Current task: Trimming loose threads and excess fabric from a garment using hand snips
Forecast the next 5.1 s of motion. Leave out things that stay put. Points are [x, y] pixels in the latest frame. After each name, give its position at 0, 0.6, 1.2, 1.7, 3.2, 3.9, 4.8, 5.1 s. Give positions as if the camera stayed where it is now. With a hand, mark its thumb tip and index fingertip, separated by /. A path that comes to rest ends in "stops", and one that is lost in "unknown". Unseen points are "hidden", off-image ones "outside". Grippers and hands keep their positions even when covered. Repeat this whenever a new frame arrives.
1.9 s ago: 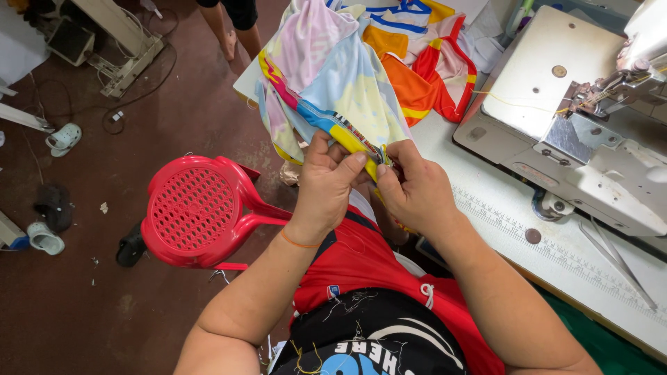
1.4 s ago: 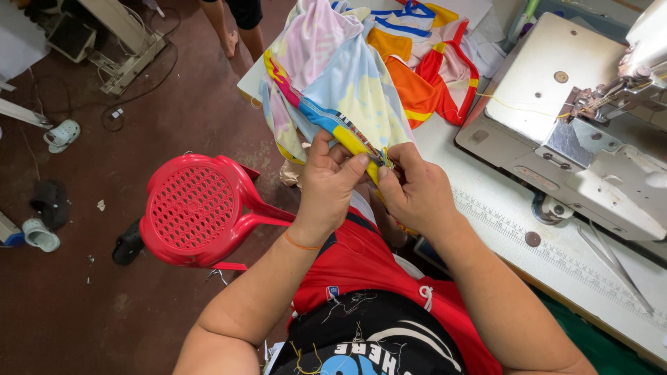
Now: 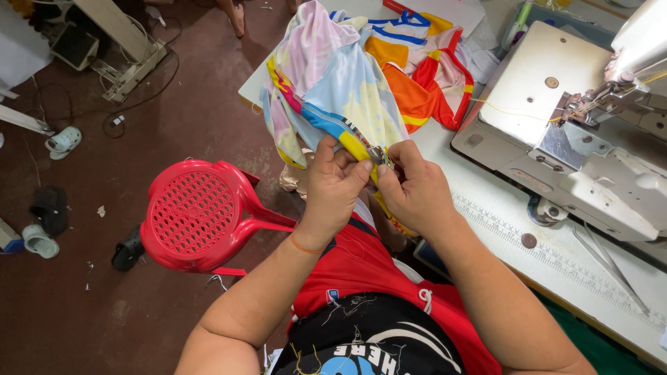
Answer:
red-handled thread snips: [380, 157] [377, 152] [375, 152] [371, 147] [370, 147] [367, 144] stops
left hand: [370, 160]/[350, 131] [374, 163]/[355, 132] [346, 143]/[332, 117] [355, 144]/[334, 114] [349, 140]/[331, 114] [352, 143]/[333, 117] [356, 150]/[335, 118] [334, 134]/[321, 109]
right hand: [383, 169]/[390, 163] [378, 163]/[384, 156] [372, 162]/[378, 156] [368, 157]/[377, 148] [366, 157]/[375, 149] [365, 154]/[374, 145] [364, 152]/[370, 145] [362, 154]/[368, 147]

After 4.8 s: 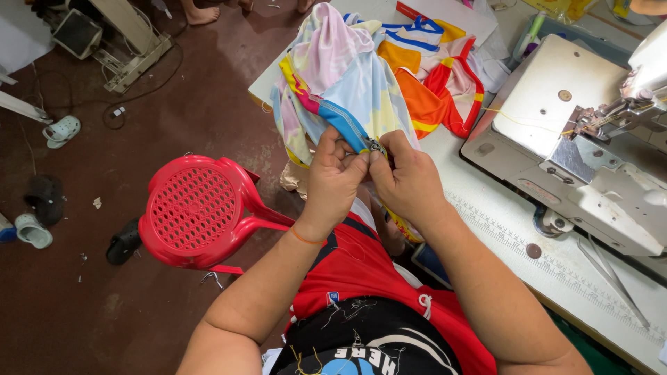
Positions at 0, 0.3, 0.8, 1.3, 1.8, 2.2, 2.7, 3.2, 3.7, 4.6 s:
left hand: [367, 153]/[348, 120] [346, 136]/[334, 111] [349, 133]/[324, 97] [353, 138]/[326, 101] [352, 141]/[323, 102] [354, 145]/[327, 106] [356, 145]/[329, 106] [338, 124]/[331, 108] [347, 133]/[338, 117] [328, 118]/[327, 113]
right hand: [376, 156]/[382, 148] [373, 157]/[379, 150] [370, 154]/[377, 144] [369, 152]/[374, 142] [371, 154]/[375, 146] [370, 151]/[375, 143] [372, 149]/[374, 145] [365, 151]/[371, 145] [362, 147]/[370, 138] [359, 144]/[365, 140]

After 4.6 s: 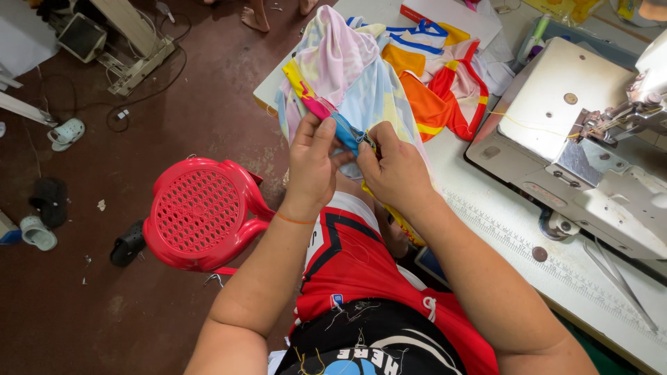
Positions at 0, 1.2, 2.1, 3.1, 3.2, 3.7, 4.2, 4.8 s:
left hand: [332, 122]/[331, 117] [339, 127]/[333, 120] [339, 127]/[331, 118] [344, 134]/[336, 123] [344, 135]/[336, 124] [342, 133]/[335, 122] [345, 135]/[338, 123] [340, 134]/[335, 124]

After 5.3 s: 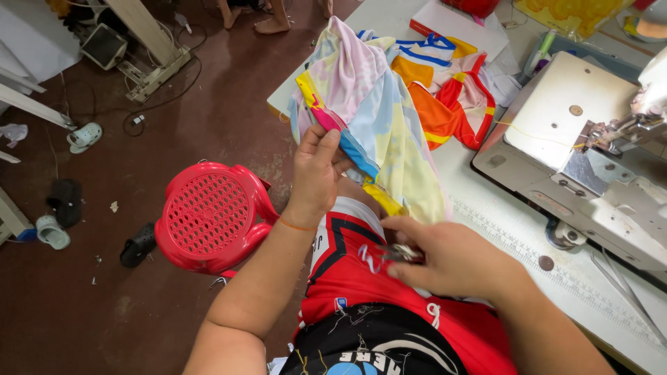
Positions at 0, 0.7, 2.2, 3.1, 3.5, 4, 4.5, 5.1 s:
pastel tie-dye jersey: [363, 112] [360, 59] [436, 131] [436, 131] [436, 131] [436, 131] [436, 131] [423, 119]
red-handled thread snips: [402, 253] outside [564, 327] [561, 287] [561, 278] [568, 279] [590, 282] hidden
left hand: [335, 131]/[335, 131] outside [528, 303]/[532, 239] [359, 239]/[358, 226] outside/[636, 71] [520, 111]/[498, 102] [383, 142]/[375, 110] [338, 152]/[334, 158]
right hand: [398, 267]/[389, 229] [504, 372]/[496, 301] [526, 327]/[555, 266] [513, 302]/[547, 247] [534, 282]/[559, 261] [543, 282]/[573, 260] [461, 243]/[472, 224] [518, 289]/[540, 263]

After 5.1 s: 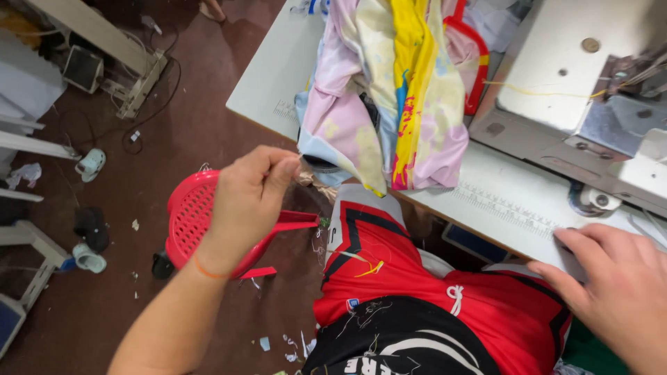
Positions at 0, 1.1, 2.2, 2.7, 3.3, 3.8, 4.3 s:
pastel tie-dye jersey: [384, 102] [337, 117] [351, 101] [342, 97] [327, 90] [343, 95] [355, 119]
red-handled thread snips: hidden [383, 210] [571, 244] hidden hidden [606, 271] [606, 271]
left hand: [293, 160]/[295, 164] [280, 213]/[287, 207] [289, 111]/[291, 122] unknown
right hand: [536, 266]/[560, 233] [382, 222]/[391, 192] [560, 248]/[565, 230] [374, 188]/[393, 84] [463, 17]/[424, 2] [440, 137]/[430, 140] [425, 218]/[443, 194]

